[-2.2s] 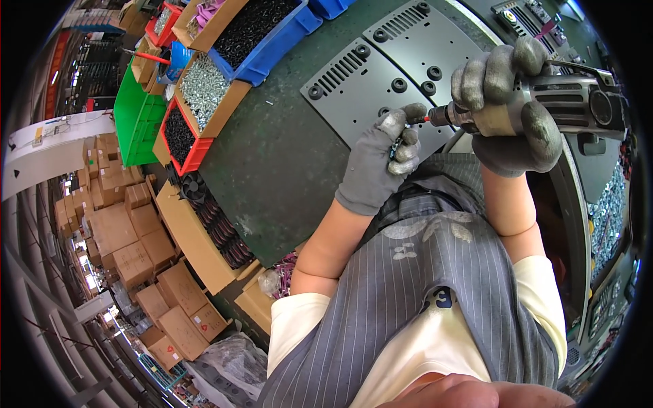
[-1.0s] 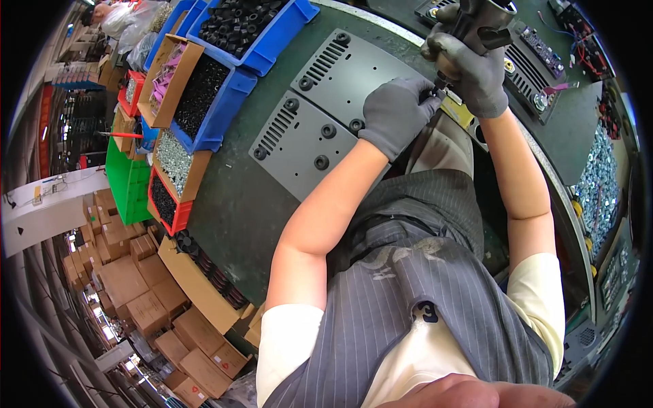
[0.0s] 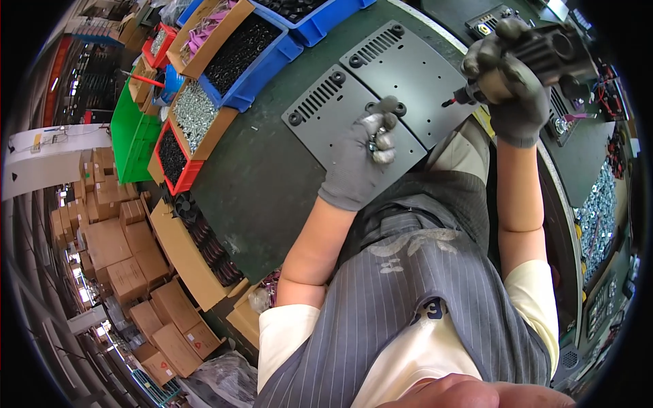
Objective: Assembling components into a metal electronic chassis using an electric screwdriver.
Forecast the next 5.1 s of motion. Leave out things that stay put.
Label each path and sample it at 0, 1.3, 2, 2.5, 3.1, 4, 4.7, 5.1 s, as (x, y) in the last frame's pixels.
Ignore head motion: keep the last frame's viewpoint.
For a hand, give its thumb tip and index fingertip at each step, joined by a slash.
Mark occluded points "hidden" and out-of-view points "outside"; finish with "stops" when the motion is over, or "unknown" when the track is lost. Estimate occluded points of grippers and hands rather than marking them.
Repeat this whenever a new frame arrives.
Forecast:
pneumatic screwdriver with orange hose: (515, 69) (522, 105) (470, 73) (456, 61) (470, 106) (510, 113) (456, 95) (441, 89)
round black rubber foot: (399, 109) (400, 110) (430, 131) stops
round black rubber foot: (370, 107) (370, 107) (370, 107) (370, 107) (370, 107) (377, 109) (416, 149) (411, 151)
handful of silver screws: (373, 143) hidden hidden (366, 121) (369, 163) hidden hidden hidden
left hand: (371, 109)/(390, 103) (409, 122)/(396, 100) (434, 141)/(423, 133) (374, 98)/(381, 93) (369, 132)/(390, 124) (388, 121)/(378, 107) (421, 159)/(413, 145) (397, 141)/(390, 125)
right hand: (512, 74)/(486, 24) (544, 99)/(524, 61) (433, 104)/(430, 72) (437, 91)/(420, 51) (487, 109)/(458, 48) (535, 105)/(507, 65) (426, 125)/(424, 90) (411, 126)/(401, 89)

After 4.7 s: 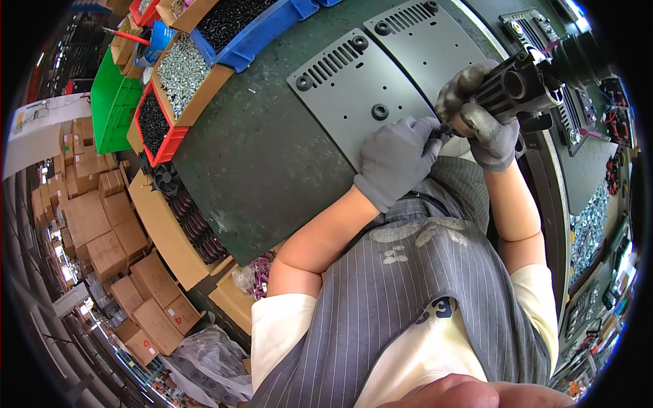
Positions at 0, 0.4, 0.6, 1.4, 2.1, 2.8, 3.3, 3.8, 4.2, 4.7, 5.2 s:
pneumatic screwdriver with orange hose: (505, 90) (490, 79) (497, 77) (514, 124) (516, 124) (432, 148) (420, 120) (441, 179) (386, 161) (366, 139) (368, 144)
round black rubber foot: (380, 112) (380, 112) (380, 112) (380, 112) (379, 112) (383, 175) hidden hidden hidden hidden hidden
handful of silver screws: hidden hidden (341, 117) (371, 159) hidden hidden hidden hidden hidden hidden hidden
left hand: (440, 144)/(432, 127) (421, 121)/(412, 102) (342, 94)/(358, 83) (375, 131)/(397, 124) (389, 119)/(376, 95) (392, 180)/(376, 169) (392, 178)/(373, 172) (389, 170)/(364, 121) (335, 149)/(332, 109) (169, 47)/(172, 47) (156, 128)/(146, 121)
right hand: (467, 112)/(471, 75) (450, 110)/(445, 67) (465, 110)/(448, 52) (529, 148)/(509, 60) (542, 128)/(516, 67) (375, 185)/(378, 131) (370, 177)/(369, 132) (374, 211)/(354, 162) (389, 158)/(366, 165) (371, 163)/(360, 142) (380, 174)/(363, 147)

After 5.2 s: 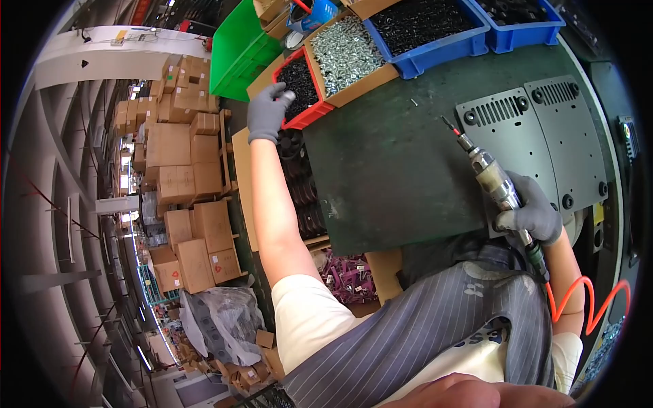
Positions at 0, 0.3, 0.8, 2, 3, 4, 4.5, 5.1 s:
pneumatic screwdriver with orange hose: (502, 194) (500, 189) (504, 193) (550, 275) (547, 269) (548, 276) stops
small black screws: hidden hidden (282, 98) (520, 189) (496, 169) (533, 195) (544, 196) (522, 171)
left hand: (295, 92)/(284, 82) (299, 89)/(292, 82) (277, 85)/(281, 86) (519, 173)/(530, 167) (496, 161)/(511, 149) (535, 187)/(540, 194) (550, 187)/(546, 194) (560, 206)/(556, 206)
right hand: (504, 223)/(495, 194) (502, 224)/(497, 194) (505, 225)/(499, 196) (546, 316)/(541, 266) (545, 306)/(539, 263) (541, 315)/(541, 268) (538, 307)/(556, 256) (543, 318)/(544, 268)

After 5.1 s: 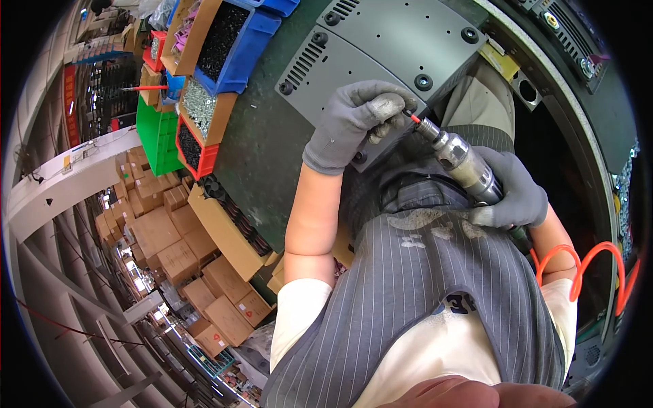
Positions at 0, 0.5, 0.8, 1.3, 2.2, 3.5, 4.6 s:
pneumatic screwdriver with orange hose: (470, 171) (497, 172) (493, 169) (495, 162) (441, 170) (427, 184) (471, 155)
small black screws: (358, 96) (337, 94) hidden hidden (344, 111) (330, 137) hidden
left hand: (397, 98)/(409, 100) (324, 86)/(331, 65) (325, 84)/(343, 70) (340, 83)/(348, 66) (326, 102)/(353, 102) (324, 147)/(350, 136) (333, 107)/(300, 112)
right hand: (483, 223)/(461, 167) (498, 208)/(491, 165) (492, 203)/(486, 162) (495, 195)/(492, 154) (450, 218)/(432, 161) (440, 236)/(418, 184) (489, 219)/(456, 143)

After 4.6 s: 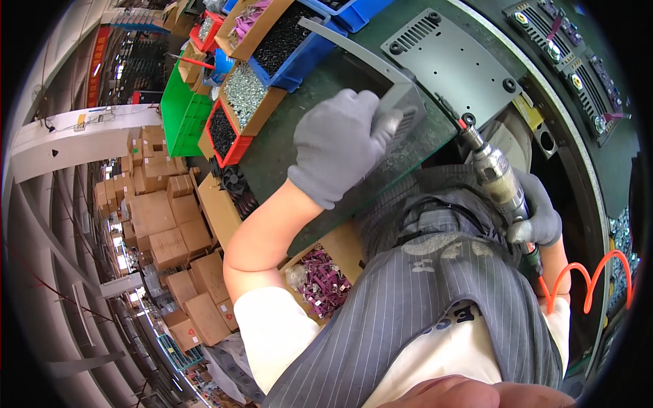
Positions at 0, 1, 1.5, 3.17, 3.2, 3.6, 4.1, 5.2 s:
pneumatic screwdriver with orange hose: (502, 186) (485, 163) (510, 190) (585, 135) stops
gray vented metal chassis: (393, 90) (406, 84) (415, 93) (391, 109) (380, 104) (363, 106) (382, 103) (387, 104)
gray vented metal chassis: (454, 69) (454, 69) (454, 69) (458, 76) (459, 75) (480, 61) (443, 53) (451, 52)
left hand: (401, 122)/(369, 119) (404, 121)/(395, 104) (249, 105)/(254, 91) (309, 181)/(300, 173) (306, 182)/(297, 174) (364, 160)/(340, 133) (405, 170)/(398, 162) (385, 160)/(373, 140)
right hand: (515, 236)/(490, 174) (497, 217)/(483, 159) (529, 244)/(525, 181) (477, 142)/(469, 146) (475, 145)/(467, 149) (524, 139)/(515, 96) (515, 66)/(503, 63) (616, 179)/(612, 200)

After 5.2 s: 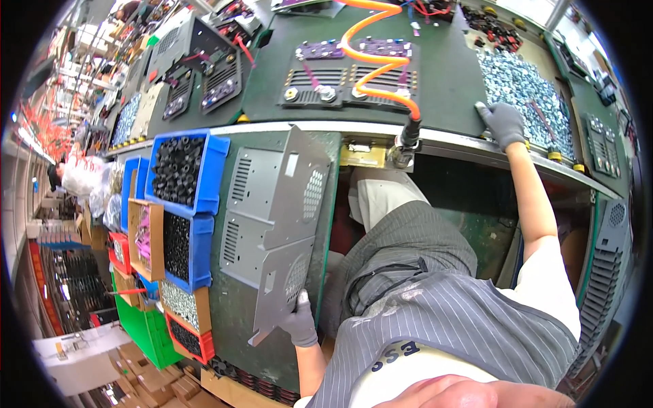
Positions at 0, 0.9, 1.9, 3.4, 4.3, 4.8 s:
gray vented metal chassis: (267, 265) (271, 270) (271, 270) (271, 270) (271, 270) (252, 263)
gray vented metal chassis: (278, 184) (278, 184) (278, 184) (307, 174) (268, 223) (268, 223)
red and black rocker switch: hidden hidden (368, 211) (288, 149) (298, 163) (298, 163)
left hand: (304, 291)/(285, 285) (298, 303)/(275, 294) (366, 206)/(363, 184) (293, 162)/(271, 173) (260, 298)/(243, 281) (295, 285)/(264, 293)
right hand: (479, 103)/(492, 117) (454, 56)/(455, 32) (382, 221)/(363, 188) (300, 156)/(281, 123) (298, 264)/(297, 262) (284, 266)/(296, 260)

